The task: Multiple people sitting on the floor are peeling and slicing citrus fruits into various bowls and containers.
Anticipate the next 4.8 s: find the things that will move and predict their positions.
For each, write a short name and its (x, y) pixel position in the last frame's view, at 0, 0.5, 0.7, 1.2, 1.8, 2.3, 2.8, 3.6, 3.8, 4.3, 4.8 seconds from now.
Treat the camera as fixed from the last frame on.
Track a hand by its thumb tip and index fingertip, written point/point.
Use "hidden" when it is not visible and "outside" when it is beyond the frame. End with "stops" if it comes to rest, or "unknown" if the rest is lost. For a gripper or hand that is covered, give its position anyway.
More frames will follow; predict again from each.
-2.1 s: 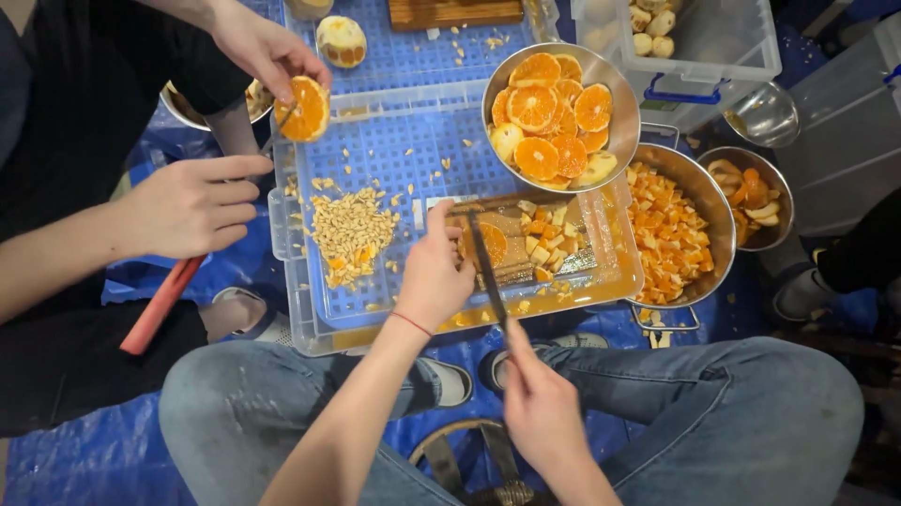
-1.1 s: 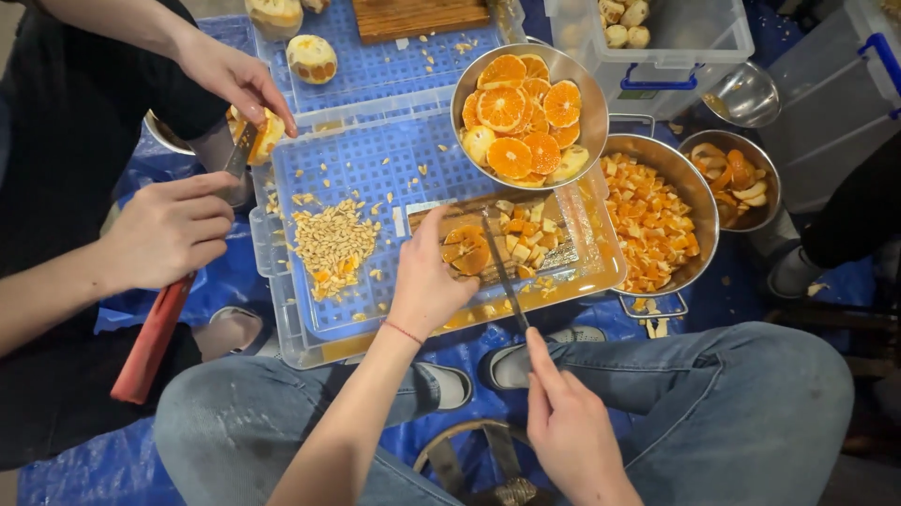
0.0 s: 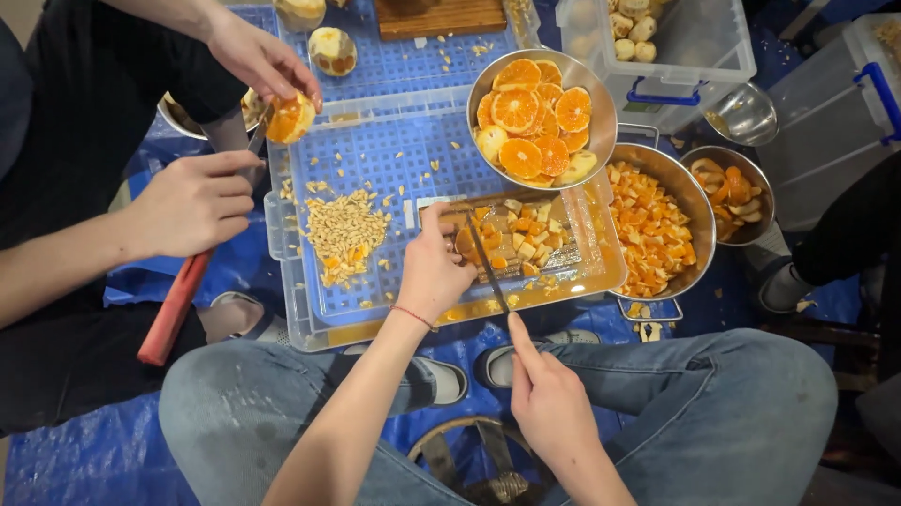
knife with red handle: (496, 287) (484, 272) (483, 278) (465, 294) (481, 316) (552, 277) (570, 285) (519, 305) (496, 305) (470, 275) (480, 302)
orange slice: hidden hidden (568, 83) (568, 83) (568, 83) (571, 100) (580, 94) (455, 248) (447, 248) (443, 250) (460, 244)
left hand: (469, 268)/(448, 208) (469, 260)/(446, 203) (468, 259)/(446, 203) (423, 237)/(397, 198) (526, 135)/(531, 104) (537, 110)/(572, 65) (550, 100)/(564, 60) (455, 269)/(436, 209) (458, 269)/(433, 205) (453, 267)/(424, 205) (450, 270)/(425, 211)
right hand: (518, 365)/(512, 318) (506, 354)/(501, 307) (510, 356)/(503, 307) (494, 366)/(485, 316) (515, 373)/(511, 330) (604, 292)/(591, 279) (622, 317)/(616, 289) (547, 391)/(543, 341) (521, 388)/(515, 342) (496, 355)/(489, 305) (510, 390)/(502, 344)

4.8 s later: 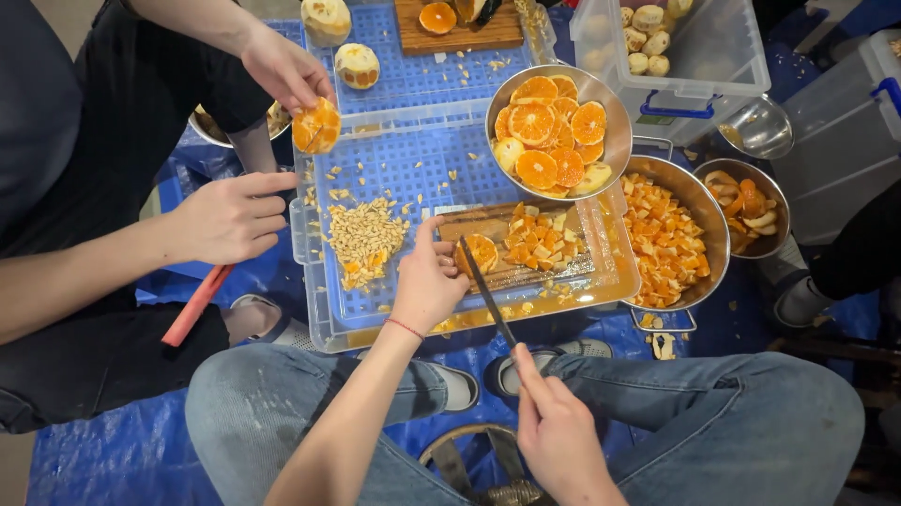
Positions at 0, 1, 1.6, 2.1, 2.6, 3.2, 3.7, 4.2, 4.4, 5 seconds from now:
knife with red handle: (496, 312) (558, 298) (510, 311) (515, 310) (494, 293) (553, 322) (538, 312) (504, 284) (506, 292) (562, 301)
orange slice: (477, 254) (495, 249) (482, 259) (481, 249) (482, 244) hidden hidden hidden hidden hidden
left hand: (465, 280)/(442, 222) (496, 265)/(474, 210) (478, 284)/(464, 220) (473, 282)/(457, 217) (468, 277)/(454, 223) (485, 275)/(474, 224) (436, 293)/(415, 255) (434, 296)/(410, 263) (444, 298)/(421, 265) (527, 178)/(516, 152)
right hand: (526, 400)/(517, 354) (566, 394)/(575, 344) (536, 400)/(530, 353) (534, 402)/(531, 356) (519, 373)/(513, 326) (590, 385)/(588, 349) (586, 363)/(574, 328) (522, 355)/(518, 311) (546, 360)/(538, 323) (607, 338)/(605, 310)

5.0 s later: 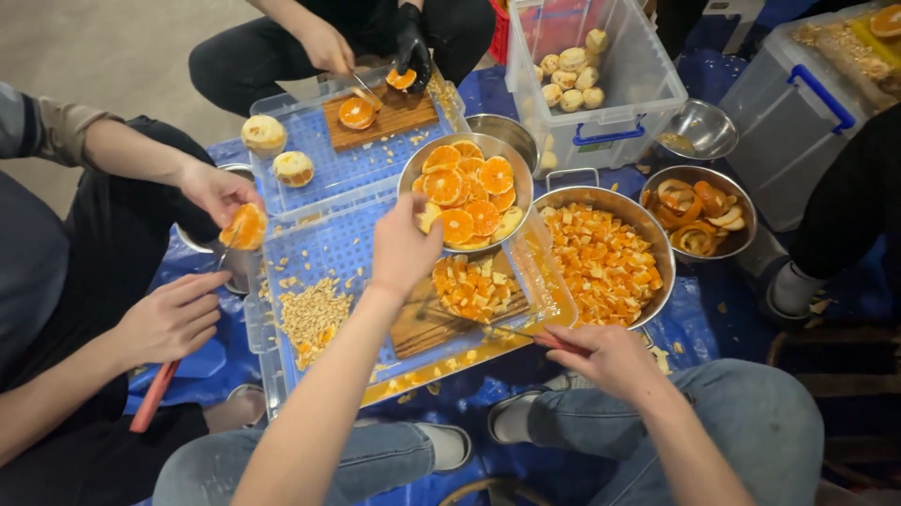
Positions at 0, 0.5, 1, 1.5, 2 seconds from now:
knife with red handle: (504, 330) (488, 336) (471, 341) (453, 347) (452, 361)
pale orange end piece: (427, 215) (415, 249) (402, 284) (390, 319) (399, 319)
left hand: (440, 224)/(426, 202) (596, 228)/(589, 196) (443, 312)/(448, 277) (408, 334)/(381, 285) (411, 333)/(386, 286)

